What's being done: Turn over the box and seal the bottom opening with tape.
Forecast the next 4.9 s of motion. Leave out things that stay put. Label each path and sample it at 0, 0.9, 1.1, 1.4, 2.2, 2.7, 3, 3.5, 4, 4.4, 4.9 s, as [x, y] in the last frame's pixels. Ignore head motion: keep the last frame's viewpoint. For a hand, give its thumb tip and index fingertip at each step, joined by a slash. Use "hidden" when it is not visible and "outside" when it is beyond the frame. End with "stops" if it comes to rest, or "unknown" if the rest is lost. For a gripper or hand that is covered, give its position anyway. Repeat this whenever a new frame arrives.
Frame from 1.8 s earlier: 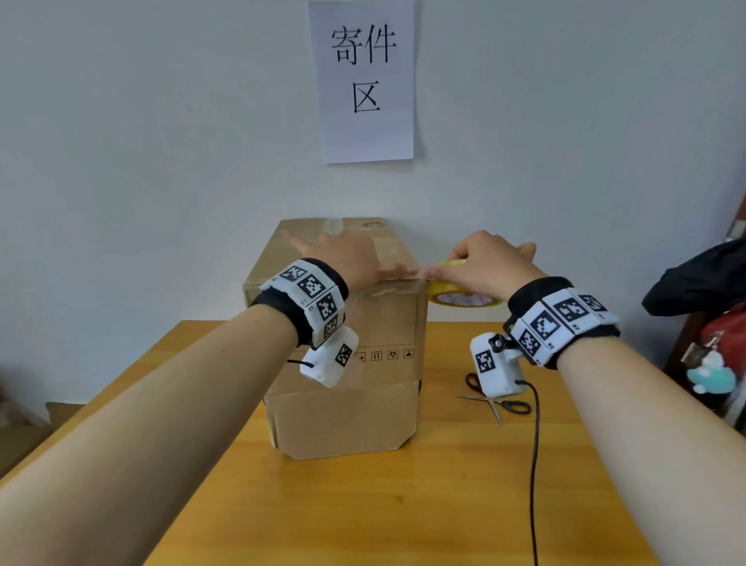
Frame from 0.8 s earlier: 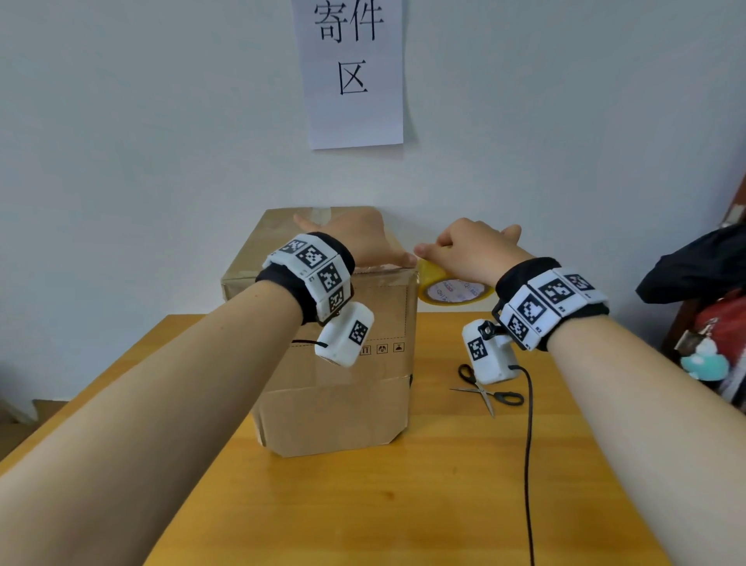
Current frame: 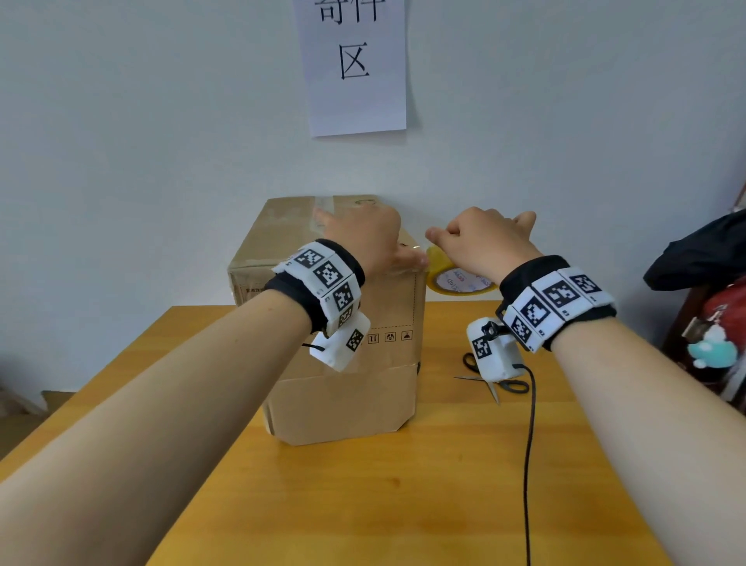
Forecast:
brown cardboard box: [333, 321] [335, 322] [335, 323] [332, 323] [330, 323] [321, 321] [316, 322] stops
yellowish roll of packing tape: [460, 273] [461, 274] [460, 275] [457, 276] [452, 279] [438, 279] [435, 282] stops
left hand: [429, 256]/[385, 256] [399, 286]/[397, 249] [402, 260]/[383, 248] [374, 277]/[376, 241] [339, 276]/[343, 245] [277, 275]/[283, 250] [252, 268]/[258, 253] [222, 272]/[225, 248] [207, 273]/[214, 251] [208, 259]/[212, 249] [224, 222]/[246, 216]
right hand: [434, 224]/[463, 256] [440, 226]/[465, 258] [438, 227]/[461, 258] [435, 227]/[460, 260] [439, 230]/[458, 261] [421, 232]/[446, 263] [418, 233]/[445, 265] [417, 233]/[444, 269] [416, 233]/[441, 272] stops

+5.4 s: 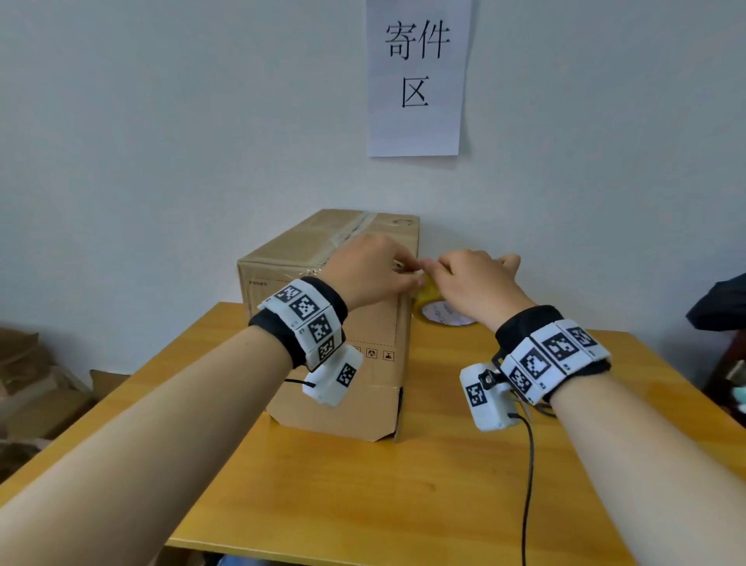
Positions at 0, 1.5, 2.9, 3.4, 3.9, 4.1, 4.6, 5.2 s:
brown cardboard box: [335, 324] [335, 323] [334, 321] [333, 321] [335, 321] [360, 316] stops
yellowish roll of packing tape: [446, 303] [451, 286] [454, 288] [454, 286] [461, 281] [459, 275] [464, 255] [470, 248]
left hand: [423, 276]/[422, 267] [423, 268]/[412, 265] [413, 257]/[413, 253] [412, 259]/[413, 259] [432, 263]/[423, 259] [441, 250]/[444, 249] [506, 207]/[483, 234] [522, 203]/[493, 240]
right hand: [427, 251]/[446, 289] [434, 275]/[452, 289] [432, 274]/[443, 273] [432, 268]/[445, 273] [443, 264]/[452, 267] [446, 261]/[448, 257] [456, 253]/[448, 243] [471, 260]/[466, 246]

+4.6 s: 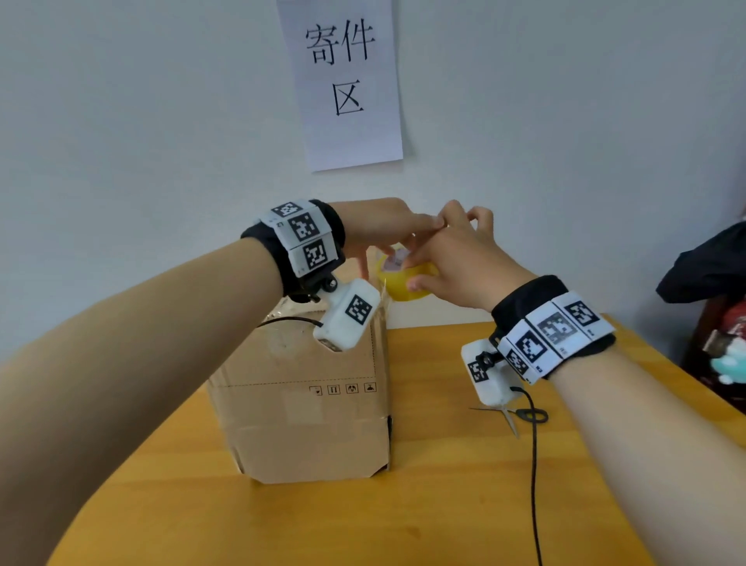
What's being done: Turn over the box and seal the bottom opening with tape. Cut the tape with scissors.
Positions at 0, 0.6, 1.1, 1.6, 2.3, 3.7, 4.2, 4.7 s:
yellowish roll of packing tape: [410, 278] [417, 268] [425, 258] [440, 269] [439, 269] [442, 260] stops
black-handled scissors: [507, 411] [507, 411] [507, 411] [507, 411] [501, 407] [430, 288] stops
left hand: [445, 222]/[429, 251] [464, 213]/[441, 256] [451, 200]/[441, 257] [459, 268]/[456, 271] [468, 268]/[457, 267] [458, 254]/[449, 259] [450, 245]/[441, 260] [452, 245]/[438, 263]
right hand: [401, 277]/[392, 266] [420, 280]/[414, 265] [416, 280]/[422, 232] [437, 274]/[474, 216] [500, 417]/[515, 411] [438, 296]/[435, 305] [435, 291]/[435, 306] [430, 289]/[431, 304]

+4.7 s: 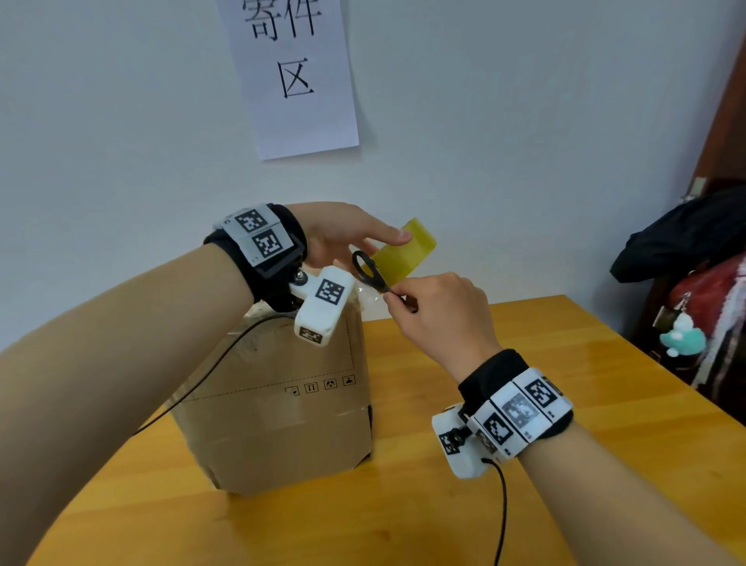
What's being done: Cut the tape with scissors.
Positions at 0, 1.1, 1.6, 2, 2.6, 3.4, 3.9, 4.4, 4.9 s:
yellowish roll of packing tape: [400, 252] [401, 252] [407, 260] [404, 264] [413, 266] [422, 266] [422, 275] stops
black-handled scissors: [382, 285] [401, 286] [388, 285] [388, 292] [416, 303] [408, 281] [398, 283] [399, 304] [435, 332]
left hand: [409, 240]/[396, 259] [415, 243]/[403, 260] [421, 251]/[406, 261] [417, 256]/[400, 264] [430, 257]/[411, 267] [440, 251]/[424, 270] [443, 272]/[417, 273] [437, 279]/[416, 281] [440, 269]/[415, 272]
right hand: [388, 288]/[391, 302] [411, 292]/[408, 299] [395, 287]/[402, 307] [398, 294]/[409, 321] [429, 306]/[434, 330] [417, 283]/[419, 306] [412, 289]/[419, 307] [420, 314]/[416, 331] [448, 335]/[451, 362]

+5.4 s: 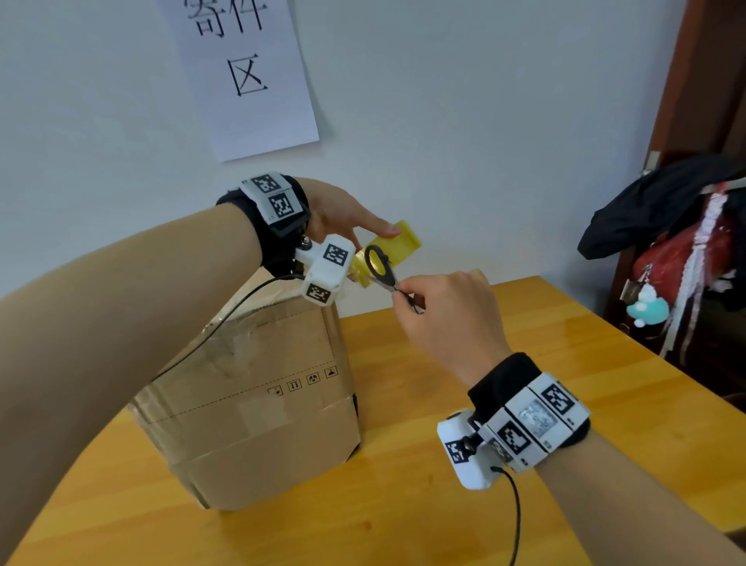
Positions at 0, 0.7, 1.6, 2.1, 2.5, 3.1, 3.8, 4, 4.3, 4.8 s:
black-handled scissors: [390, 281] [365, 256] [377, 263] [377, 261] [378, 261] [359, 266] [378, 268] [375, 279] [402, 326] [382, 269]
left hand: [403, 238]/[380, 260] [400, 229]/[383, 258] [403, 237]/[385, 264] [404, 234]/[391, 259] [402, 237]/[390, 260] [404, 240]/[394, 261] [400, 241]/[388, 263] [402, 255]/[383, 275] [398, 238]/[379, 260] [406, 264]/[383, 279]
right hand: [396, 288]/[395, 303] [368, 268]/[374, 292] [385, 273]/[392, 300] [384, 270]/[385, 288] [393, 268]/[401, 295] [373, 272]/[378, 297] [386, 275]/[387, 292] [385, 287]/[395, 316] [412, 329]/[429, 356] [381, 274]/[384, 294]

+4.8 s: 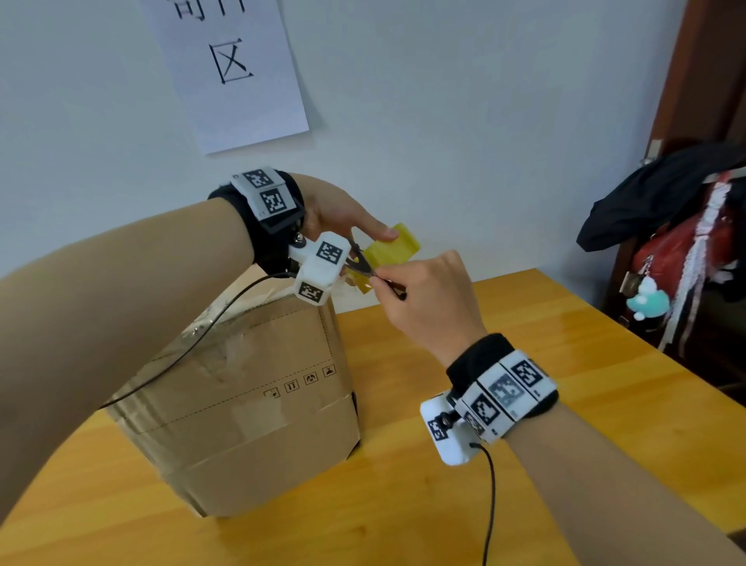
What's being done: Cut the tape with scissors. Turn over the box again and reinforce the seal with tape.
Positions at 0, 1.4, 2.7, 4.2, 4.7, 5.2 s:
brown cardboard box: [233, 371] [233, 371] [233, 371] [225, 387] [227, 386] [229, 382]
yellowish roll of packing tape: [384, 254] [451, 340] [438, 413] stops
black-handled scissors: [371, 271] [511, 385] [514, 454] [514, 454] hidden hidden
left hand: [400, 262]/[376, 277] [474, 328]/[442, 323] [398, 270]/[401, 274] [315, 275]/[286, 280] [319, 280]/[292, 280] [304, 286]/[281, 284]
right hand: [374, 273]/[377, 293] [508, 386]/[518, 412] [394, 268]/[376, 273] [359, 298]/[349, 293] [340, 288]/[341, 295] [323, 312]/[334, 318]

